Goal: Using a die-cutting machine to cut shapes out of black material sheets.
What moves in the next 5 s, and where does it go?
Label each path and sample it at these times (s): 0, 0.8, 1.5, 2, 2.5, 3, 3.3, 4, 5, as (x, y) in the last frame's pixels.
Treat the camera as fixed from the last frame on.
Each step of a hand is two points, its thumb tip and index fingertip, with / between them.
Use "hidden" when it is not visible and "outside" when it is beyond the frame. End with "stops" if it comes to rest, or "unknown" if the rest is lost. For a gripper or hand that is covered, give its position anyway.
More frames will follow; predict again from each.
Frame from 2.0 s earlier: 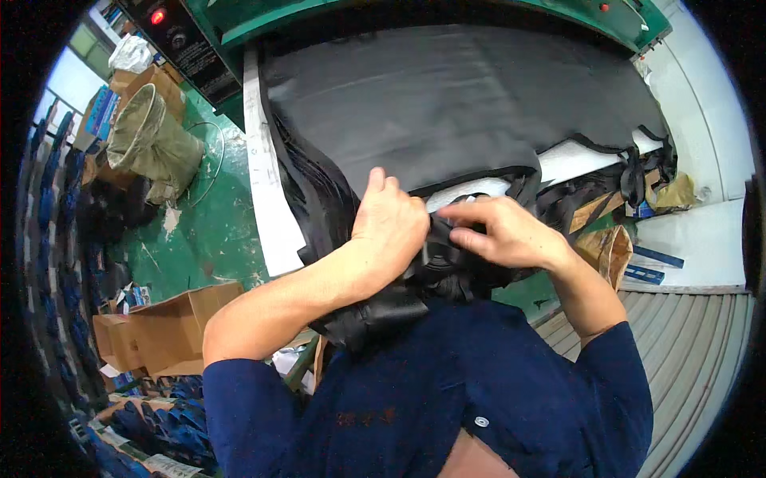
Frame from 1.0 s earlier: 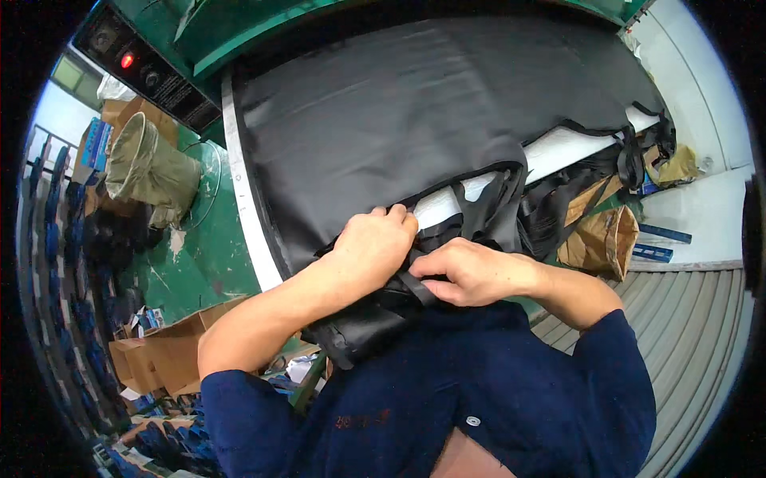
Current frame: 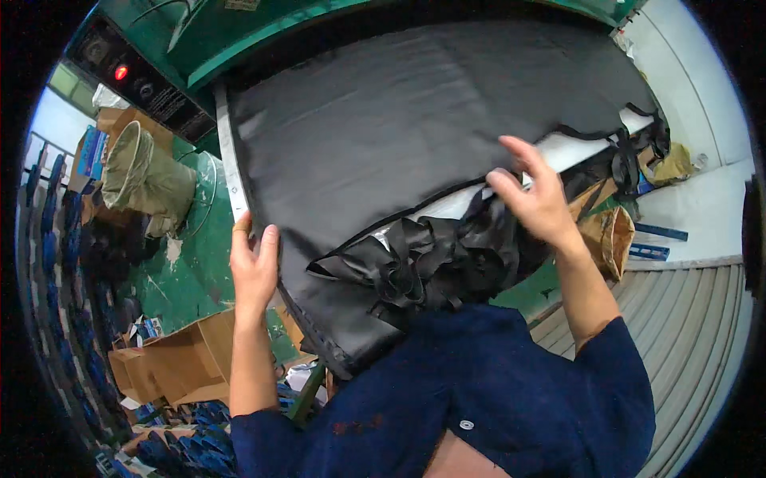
stack of black material sheets: (419, 125) (428, 124) (410, 121) (424, 127) (423, 131) (429, 122) (428, 125) (427, 129) (398, 138)
left hand: (273, 229)/(252, 212) (284, 203)/(287, 199) (298, 210)/(303, 206) (282, 230)/(290, 223) (286, 247)/(295, 235) (289, 251)/(297, 236) (295, 267)/(307, 269) (307, 268)/(314, 263) (297, 229)/(320, 226)
right hand: (493, 178)/(503, 140) (521, 158)/(511, 159) (522, 158)/(513, 158) (522, 168)/(515, 168) (518, 165)/(508, 165) (519, 158)/(510, 161) (524, 165)/(514, 169) (545, 147)/(548, 138) (395, 248)/(367, 238)

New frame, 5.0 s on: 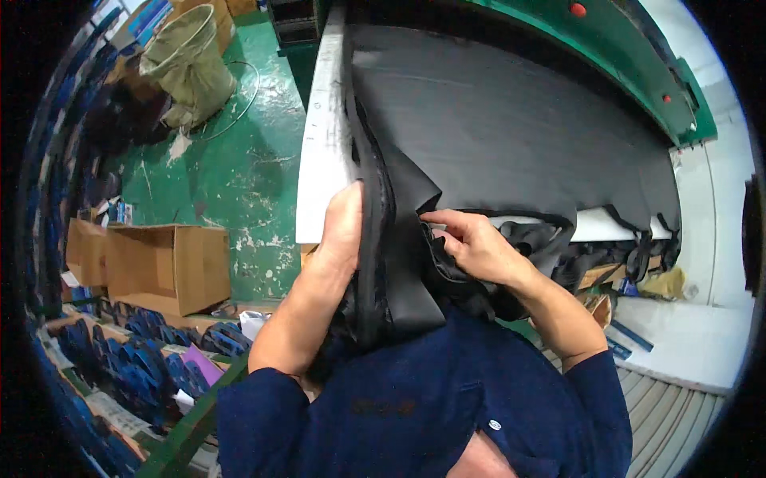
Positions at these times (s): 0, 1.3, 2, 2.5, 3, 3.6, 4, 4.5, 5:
stack of black material sheets: (497, 143) (498, 127) (507, 142) (515, 142) (506, 141) (518, 146) (530, 149) (520, 139) (516, 135)
left hand: (358, 178)/(382, 186) (354, 199)/(365, 213) (340, 199)/(358, 198) (336, 213)/(350, 213) (335, 216)/(348, 217) (343, 209)/(360, 214) (340, 192)/(365, 200) (333, 198)/(356, 206) (351, 191)/(369, 195)
right hand: (445, 239)/(421, 219) (427, 212)/(429, 204) (433, 210)/(437, 212) (528, 223)/(528, 218) (525, 237)/(522, 215) (496, 273)/(489, 261) (449, 245)/(436, 222) (441, 220)/(438, 195) (442, 201)/(446, 189)

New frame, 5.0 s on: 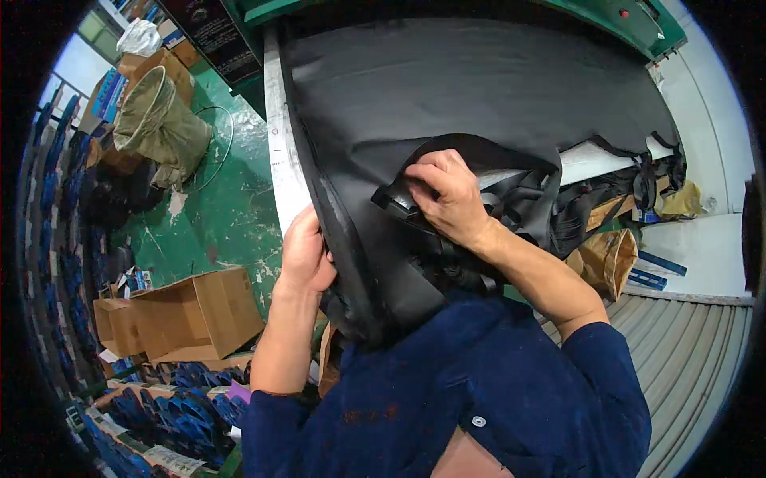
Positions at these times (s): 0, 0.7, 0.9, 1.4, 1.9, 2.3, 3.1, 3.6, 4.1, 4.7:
stack of black material sheets: (467, 96) (470, 99) (465, 99) (476, 106) (481, 108) (485, 105) (605, 120) (637, 124) (628, 109) (636, 111)
left hand: (325, 201)/(342, 200) (320, 223)/(342, 212) (318, 213)/(342, 207) (314, 211)/(333, 210) (313, 219)/(332, 219) (303, 216)/(324, 222) (396, 165)/(374, 127) (626, 117)/(627, 93) (619, 131)/(616, 104) (664, 158)/(675, 144)
right hand: (414, 184)/(412, 171) (405, 203)/(404, 198) (402, 209)/(399, 200) (395, 245)/(390, 238) (510, 221)/(525, 218) (531, 193)/(536, 189) (637, 217)/(637, 216) (660, 158)/(663, 147) (662, 134)/(664, 126) (675, 166)/(675, 166)

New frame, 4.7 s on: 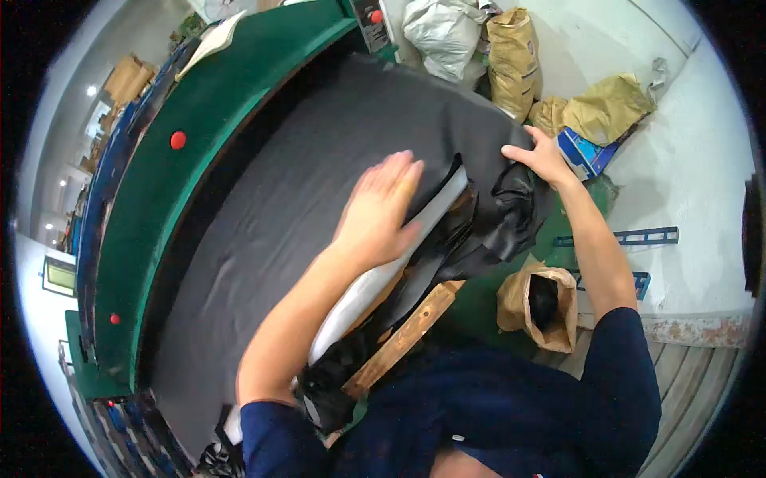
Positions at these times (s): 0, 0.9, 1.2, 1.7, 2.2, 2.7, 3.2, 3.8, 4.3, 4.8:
stack of black material sheets: (305, 215) (292, 216) (292, 216) (243, 313) (234, 339) (231, 333) stops
blue metal cutting die: hidden hidden hidden hidden hidden (85, 246) (85, 246) (95, 218) (67, 235) (82, 377)
left hand: (413, 223)/(417, 162) (461, 186)/(468, 145) (411, 223)/(387, 182) (258, 356)/(232, 349) (205, 387)/(188, 390) (214, 404)/(202, 409) (133, 362)/(113, 354) (81, 275)/(74, 266) (86, 301)/(83, 300) unknown
right hand: (505, 150)/(522, 129) (466, 104)/(468, 74) (442, 112)/(437, 93) (399, 129)/(392, 107) (365, 146)/(358, 126) (326, 152)/(328, 124) (115, 134)/(127, 116) (113, 157)/(117, 146) (89, 179)/(95, 159) unknown

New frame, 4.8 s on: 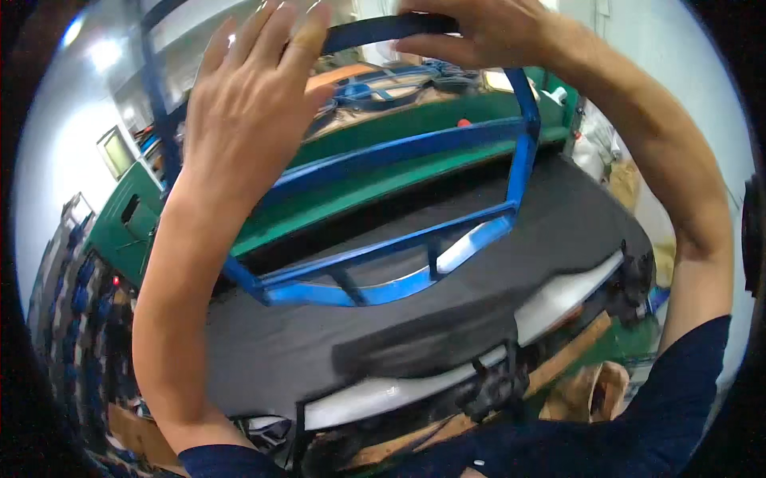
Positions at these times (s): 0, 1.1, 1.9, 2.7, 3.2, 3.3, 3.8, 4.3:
blue metal cutting die: (359, 155) (562, 196) (533, 217) (536, 226) (533, 227) (531, 226) (520, 224) (529, 227)
left hand: (327, 84)/(308, 24) (539, 166)/(535, 179) (507, 217)/(506, 222) (505, 283)/(473, 262) (497, 289)/(470, 263) (491, 292)/(466, 266) (488, 297)/(467, 268) (496, 286)/(467, 264)
right hand: (395, 51)/(411, 32) (575, 193)/(570, 195) (544, 225)/(546, 229) (545, 223)/(548, 227) (543, 223)/(545, 227) (543, 224)/(545, 228) (540, 229)/(542, 236) (542, 224)/(544, 229)

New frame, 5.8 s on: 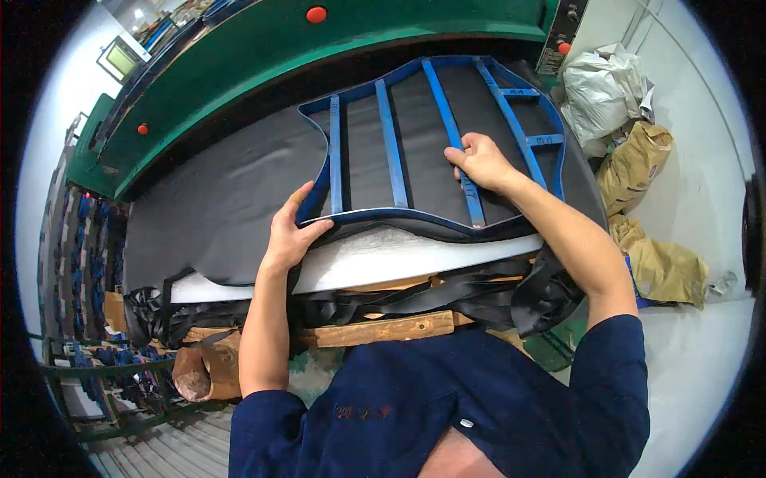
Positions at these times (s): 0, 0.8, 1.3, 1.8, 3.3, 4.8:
left hand: (331, 223)/(311, 183) (325, 221)/(310, 181) (324, 221)/(308, 180) (328, 220)/(310, 181) (451, 316)/(458, 304) (299, 383)/(289, 365)
right hand: (446, 153)/(455, 159) (441, 151)/(450, 156) (438, 152)/(446, 163) (443, 151)/(451, 157) (431, 302)/(422, 273) (242, 378)/(246, 368)

